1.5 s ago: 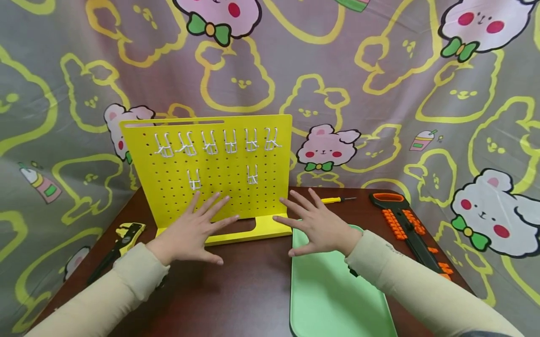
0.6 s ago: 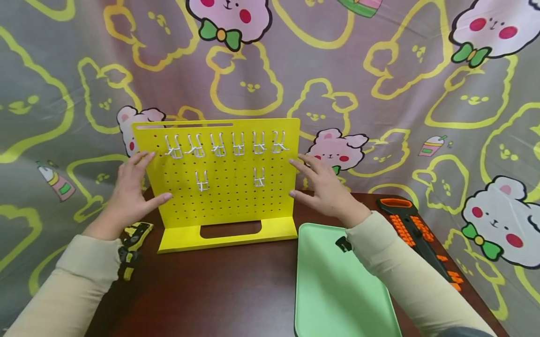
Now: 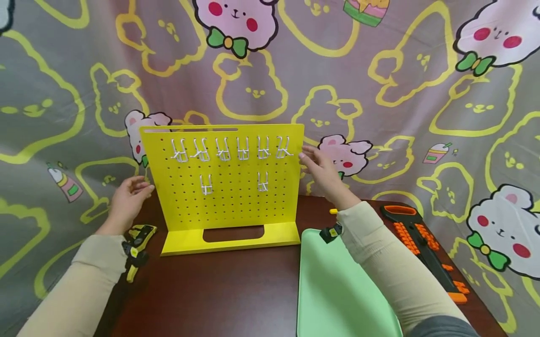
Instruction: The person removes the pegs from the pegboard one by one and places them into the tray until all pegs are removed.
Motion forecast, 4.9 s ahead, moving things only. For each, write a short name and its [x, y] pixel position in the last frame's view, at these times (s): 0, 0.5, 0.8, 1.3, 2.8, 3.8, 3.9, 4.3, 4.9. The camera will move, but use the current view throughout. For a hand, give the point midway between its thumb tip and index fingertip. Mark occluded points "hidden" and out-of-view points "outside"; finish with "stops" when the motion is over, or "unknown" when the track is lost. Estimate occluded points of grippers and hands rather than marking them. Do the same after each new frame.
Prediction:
white pegboard hook: [284, 149] [284, 149] [284, 149] [283, 150] [328, 185] [317, 238] [316, 239] stops
left hand: [147, 180] [154, 185] stops
right hand: [300, 151] [299, 154] [296, 155] [289, 153] [329, 201] [324, 243] [321, 244] [317, 244] [314, 225]

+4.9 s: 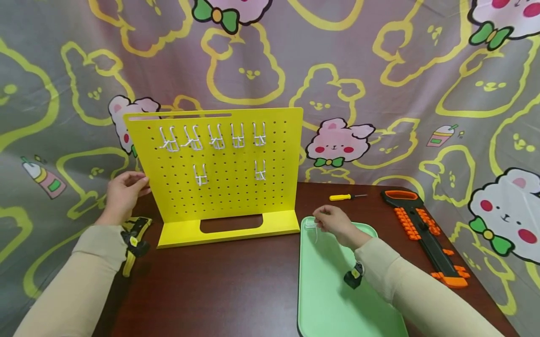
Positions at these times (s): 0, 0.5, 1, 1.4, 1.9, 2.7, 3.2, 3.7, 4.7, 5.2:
white pegboard hook: [260, 137] [260, 137] [260, 137] [259, 137] [263, 131] [330, 179] [346, 213] [338, 220] [327, 229] [325, 229]
right hand: [313, 215] [283, 160] [266, 141] [263, 139] [269, 140] [333, 187] [348, 224] [341, 230] [330, 237] [320, 215]

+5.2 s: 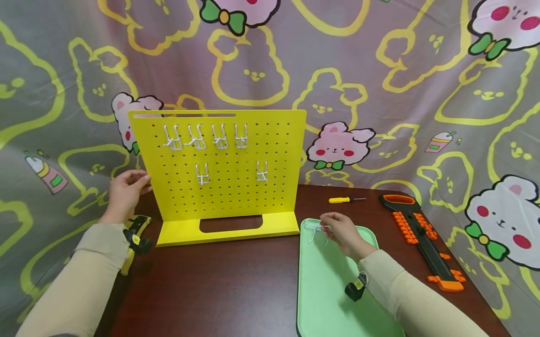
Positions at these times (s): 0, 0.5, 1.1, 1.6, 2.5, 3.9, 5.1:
white pegboard hook: [241, 139] [241, 139] [241, 139] [241, 138] [255, 134] [347, 207] [341, 230]
right hand: [320, 217] [291, 175] [257, 148] [243, 136] [253, 148] [346, 218] [345, 238]

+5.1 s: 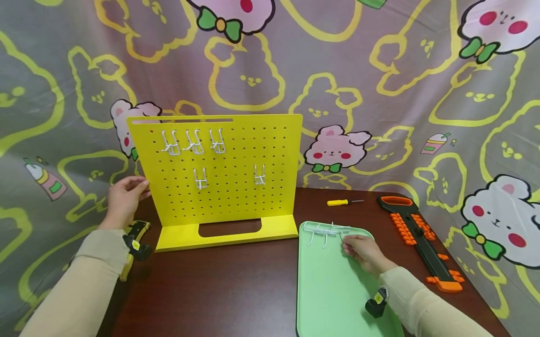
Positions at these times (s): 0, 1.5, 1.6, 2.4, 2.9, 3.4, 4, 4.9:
white pegboard hook: [218, 143] [218, 143] [218, 143] [218, 143] [218, 143] [216, 141] [217, 140] [250, 152]
right hand: [343, 240] [296, 196] [286, 190] [237, 161] [218, 146] [208, 145] [207, 146] [248, 165]

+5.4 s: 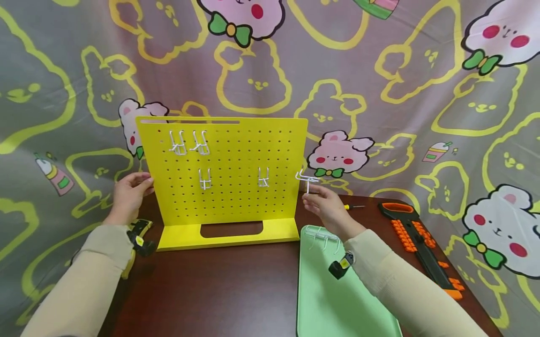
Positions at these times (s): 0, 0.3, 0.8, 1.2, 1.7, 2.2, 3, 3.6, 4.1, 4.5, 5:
white pegboard hook: [308, 179] [329, 190] [349, 217] [358, 230] [353, 240] stops
right hand: [305, 190] [327, 202] [348, 229] [357, 241] [354, 247] [359, 244] [260, 164] [209, 149] [196, 145] [189, 144] [192, 145]

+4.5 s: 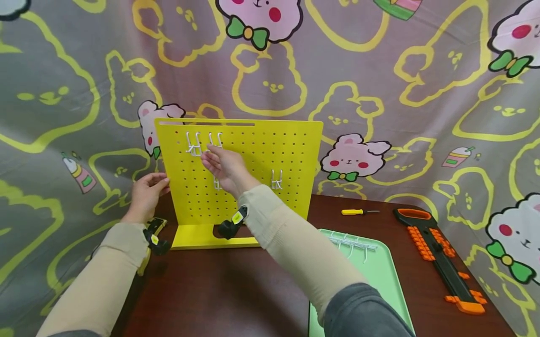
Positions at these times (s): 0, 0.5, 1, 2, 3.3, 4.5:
white pegboard hook: [215, 142] [216, 142] [211, 144] [322, 174] [333, 246] [327, 255]
right hand: [205, 146] [207, 146] [201, 152] [319, 189] [328, 261] [292, 216]

